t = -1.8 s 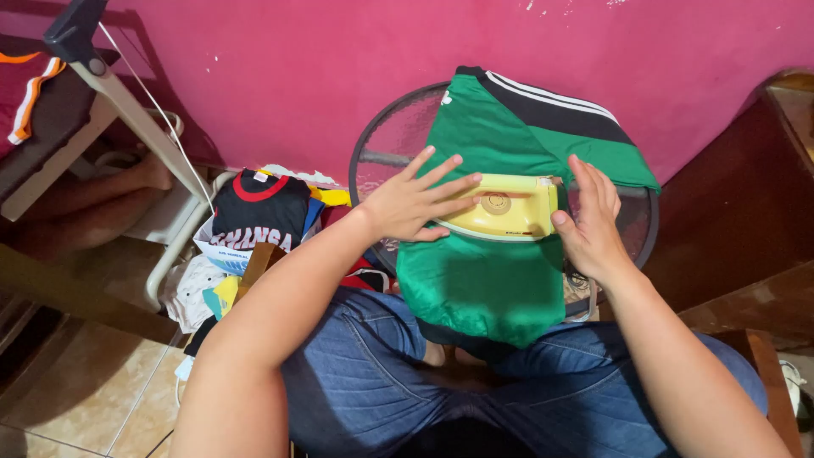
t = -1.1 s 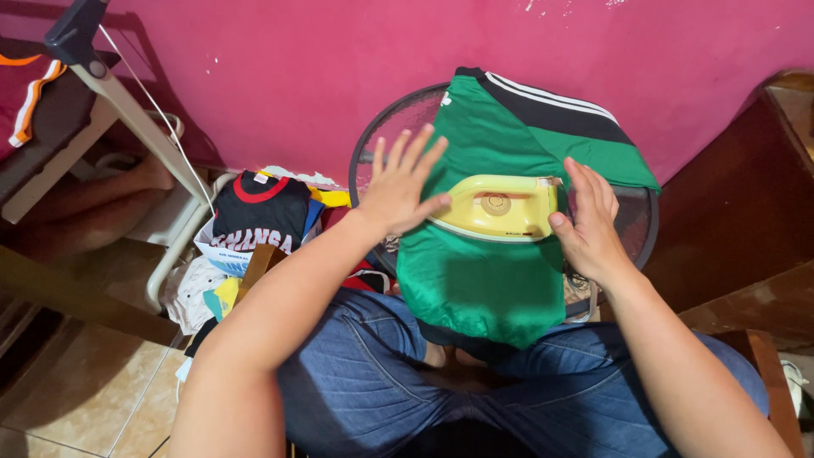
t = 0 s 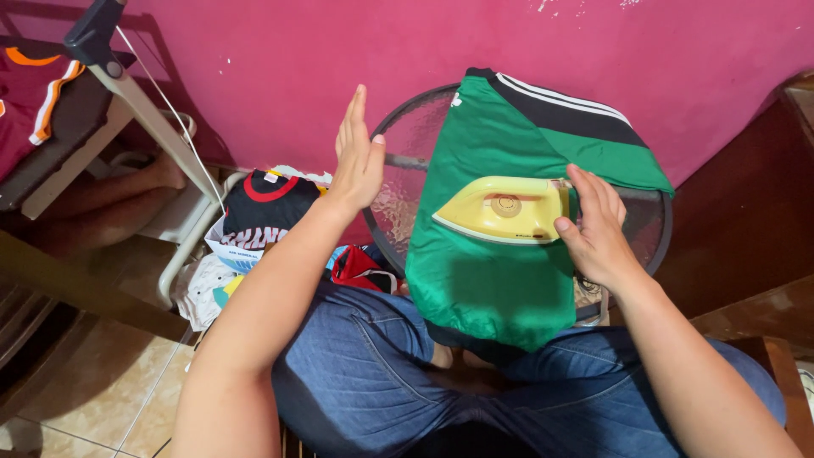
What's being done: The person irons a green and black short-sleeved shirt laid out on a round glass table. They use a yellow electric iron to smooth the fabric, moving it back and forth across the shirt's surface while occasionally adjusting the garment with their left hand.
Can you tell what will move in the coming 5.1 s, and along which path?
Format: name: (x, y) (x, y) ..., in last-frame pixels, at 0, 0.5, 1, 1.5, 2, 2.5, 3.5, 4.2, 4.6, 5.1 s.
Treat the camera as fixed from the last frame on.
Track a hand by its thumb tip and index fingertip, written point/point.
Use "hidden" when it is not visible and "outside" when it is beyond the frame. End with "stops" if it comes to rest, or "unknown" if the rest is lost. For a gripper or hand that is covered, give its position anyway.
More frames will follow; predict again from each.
left hand: (377, 138)/(363, 90) (373, 147)/(361, 89) (374, 150)/(361, 90) (400, 154)/(389, 98) (396, 185)/(424, 124) (418, 185)/(419, 190) (429, 207)/(427, 210) (426, 216)/(428, 214) (430, 230)/(438, 227) (449, 245)/(449, 242)
right hand: (557, 223)/(572, 168) (558, 222)/(571, 169) (556, 222)/(569, 170) (556, 221)/(569, 170) (555, 221)/(567, 172) (556, 220)/(565, 172) (553, 219)/(560, 173) (553, 212)/(563, 169) (556, 207)/(577, 162) (676, 189)/(735, 128)

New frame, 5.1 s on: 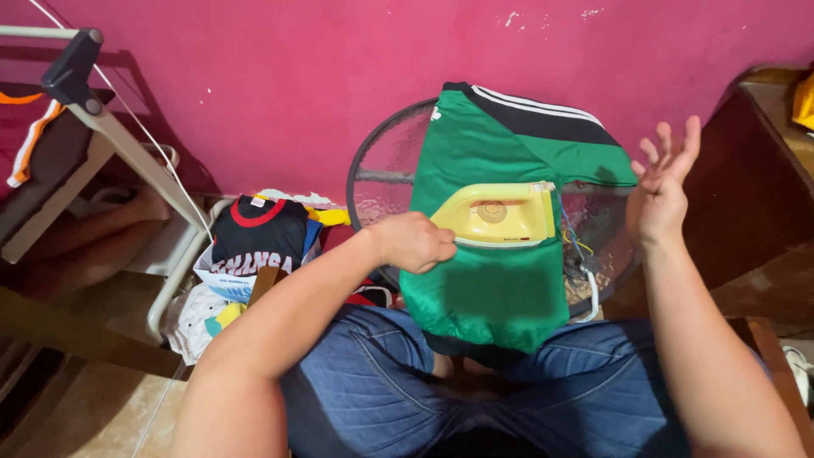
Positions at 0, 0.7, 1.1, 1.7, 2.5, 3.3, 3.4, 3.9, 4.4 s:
yellow electric iron: (493, 215) (493, 215) (493, 215) (493, 215) (491, 215) (526, 186) (521, 193) (536, 181) (521, 193)
left hand: (439, 256)/(438, 252) (408, 231)/(403, 230) (401, 227)/(393, 226) (415, 227)/(410, 204) (418, 259)/(403, 221) (413, 258)/(412, 220) stops
right hand: (648, 185)/(695, 124) (502, 262)/(466, 234) (493, 277)/(457, 247) (558, 204)/(583, 154) (525, 222)/(536, 177) (535, 208)/(565, 179) (534, 216)/(557, 180) (544, 201)/(576, 174) (535, 213)/(560, 177)

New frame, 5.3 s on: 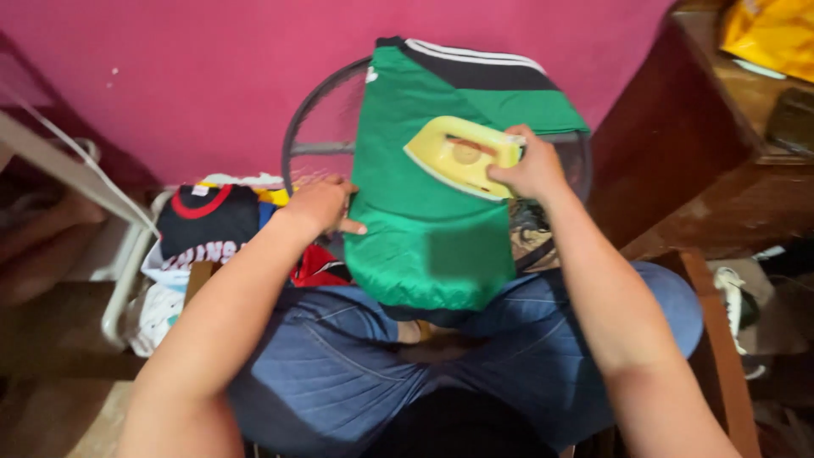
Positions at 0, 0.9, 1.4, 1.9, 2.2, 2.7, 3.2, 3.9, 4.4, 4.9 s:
yellow electric iron: (466, 156) (449, 212) (425, 204) (432, 195) (432, 166) stops
green and black shirt: (440, 168) (440, 168) (440, 168) (440, 168) (440, 168) (427, 159) (432, 142) (424, 149) stops
left hand: (364, 231)/(356, 191) (341, 205)/(350, 194) (345, 197)/(359, 192) (345, 199)/(355, 193) (356, 201)/(358, 183) (372, 190)/(386, 177) (355, 167)/(357, 167) (451, 295)/(457, 247) (430, 300)/(438, 245) (433, 259)/(434, 260)
right hand: (486, 173)/(504, 137) (480, 209)/(471, 174) (461, 204)/(456, 169) (463, 194)/(463, 158) (485, 168)/(463, 155) (493, 169)/(468, 157) (502, 144)/(478, 130) (461, 165)/(450, 129) (450, 233)/(444, 223) (462, 234)/(456, 219)

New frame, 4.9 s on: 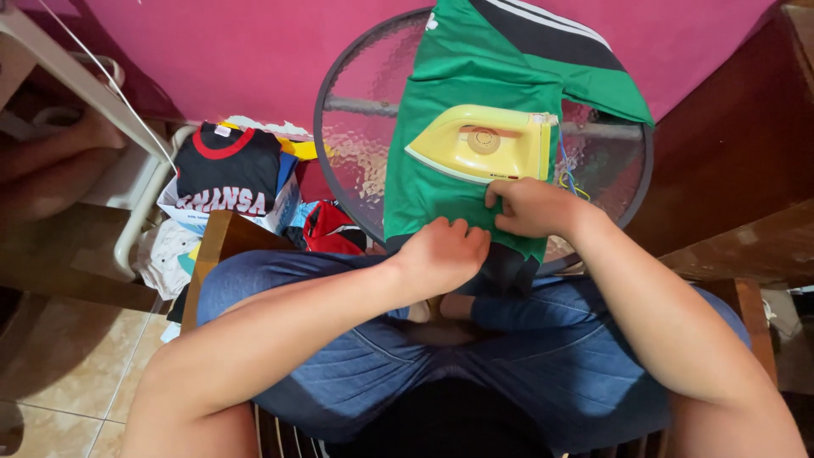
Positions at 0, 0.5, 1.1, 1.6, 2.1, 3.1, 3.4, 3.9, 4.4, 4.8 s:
yellow electric iron: (483, 144) (483, 144) (483, 144) (483, 146) (515, 189) (517, 222) (518, 221) (513, 206) (552, 230) (487, 209)
left hand: (468, 246)/(469, 248) (467, 269)/(474, 255) (500, 282)/(477, 252) (469, 268)/(470, 213) (430, 296)/(446, 247) (428, 221)/(431, 204) (429, 225)/(436, 199) (426, 222)/(436, 199) (427, 222)/(437, 198) (414, 198)/(420, 198)
right hand: (500, 223)/(495, 206) (494, 216)/(484, 195) (497, 203)/(490, 195) (519, 138)/(526, 108) (547, 168)/(537, 142) (507, 201)/(526, 195) (506, 203)/(526, 193) (531, 184)/(517, 171) (575, 203)/(547, 195) (520, 183)/(507, 185)

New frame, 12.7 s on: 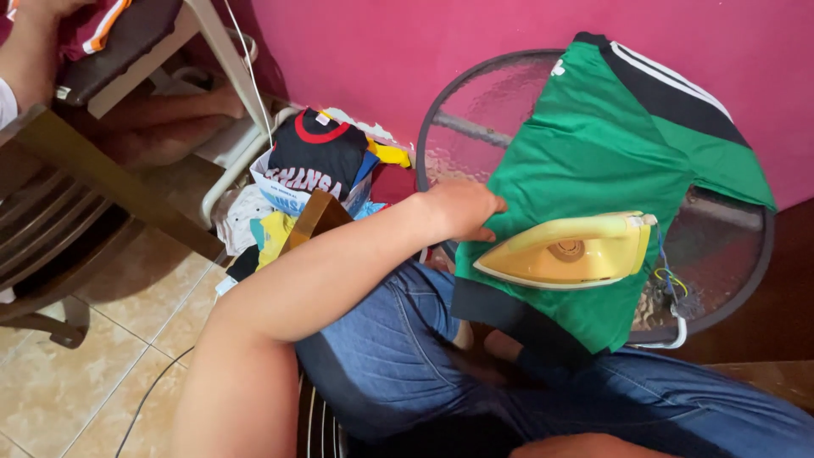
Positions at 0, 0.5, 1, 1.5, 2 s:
yellow electric iron: (567, 252) (559, 251) (553, 254) (553, 233) (535, 266)
left hand: (492, 237)/(499, 211) (495, 222)/(508, 207) (497, 217)/(514, 207) (491, 209)/(507, 196) (490, 207)/(507, 194)

